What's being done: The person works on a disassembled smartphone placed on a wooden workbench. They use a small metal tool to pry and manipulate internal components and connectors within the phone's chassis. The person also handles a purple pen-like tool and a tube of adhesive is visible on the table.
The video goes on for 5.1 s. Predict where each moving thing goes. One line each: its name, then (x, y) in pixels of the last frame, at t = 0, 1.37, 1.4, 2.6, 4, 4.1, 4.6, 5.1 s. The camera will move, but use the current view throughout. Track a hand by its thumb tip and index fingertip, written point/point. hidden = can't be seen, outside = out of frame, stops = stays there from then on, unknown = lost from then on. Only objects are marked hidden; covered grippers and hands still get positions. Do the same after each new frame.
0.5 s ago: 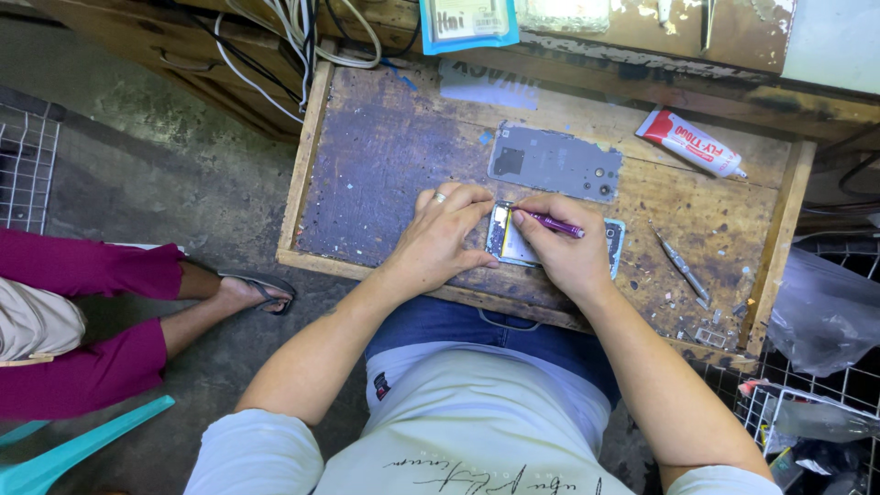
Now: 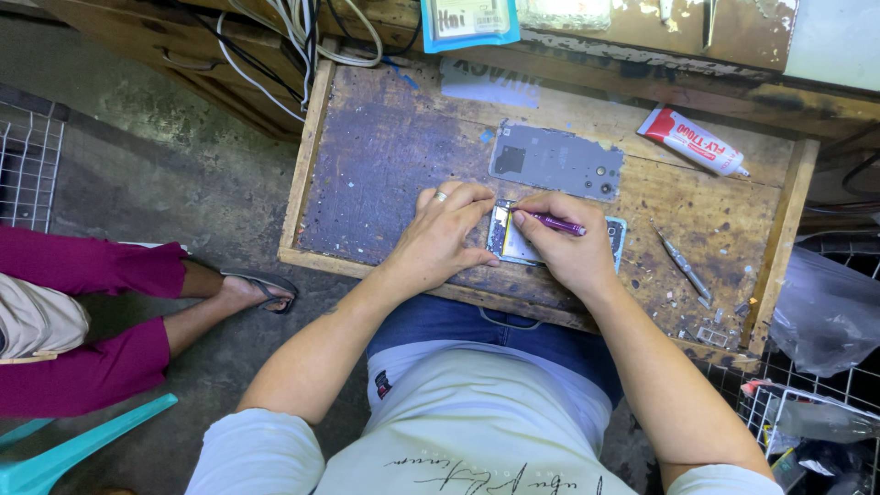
purple pen-like pry tool: (550, 220) (569, 208) (568, 207) (562, 209) (548, 218) (547, 218) (553, 216) (564, 209)
left hand: (493, 270)/(493, 204) (491, 204)/(490, 196) (490, 205)/(490, 196) (453, 227)/(442, 228) (489, 260)/(485, 214) (489, 260)/(484, 214) (489, 258)/(485, 215) (487, 216)/(488, 215)
right hand: (518, 219)/(519, 211) (541, 194)/(543, 189) (542, 194)/(544, 189) (536, 195)/(540, 190) (514, 214)/(514, 208) (514, 216)/(514, 209) (519, 211)/(518, 205) (534, 197)/(533, 191)

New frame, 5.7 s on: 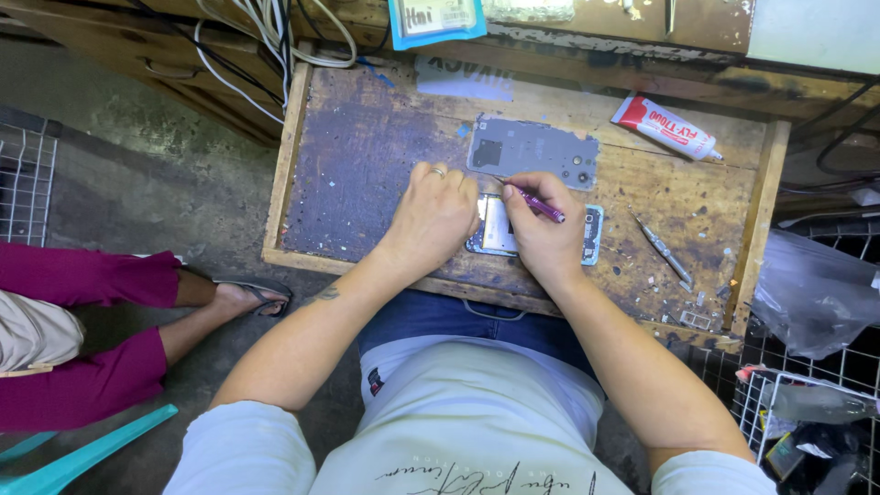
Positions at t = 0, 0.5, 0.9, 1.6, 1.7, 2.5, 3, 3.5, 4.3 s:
purple pen-like pry tool: (533, 201) (529, 206) (528, 207) (528, 207) (528, 203) (531, 210) (629, 197) (602, 227) (565, 299)
opened smartphone chassis: (533, 230) (533, 230) (533, 230) (533, 230) (533, 230) (533, 230) (534, 230) (526, 234) (515, 199)
left hand: (472, 208)/(464, 203) (418, 222)/(406, 231) (428, 198)/(420, 185) (239, 135)/(233, 125) (292, 144)/(287, 139) (295, 150)/(291, 127) (487, 262)/(500, 193) (476, 256)/(494, 205) (517, 239)/(514, 153)
right hand: (507, 191)/(511, 186) (500, 197)/(503, 189) (498, 201)/(500, 193) (499, 199)/(501, 191) (499, 199)/(501, 191) (503, 206)/(504, 190) (599, 185)/(600, 170) (577, 218)/(576, 198) (545, 272)/(549, 249)

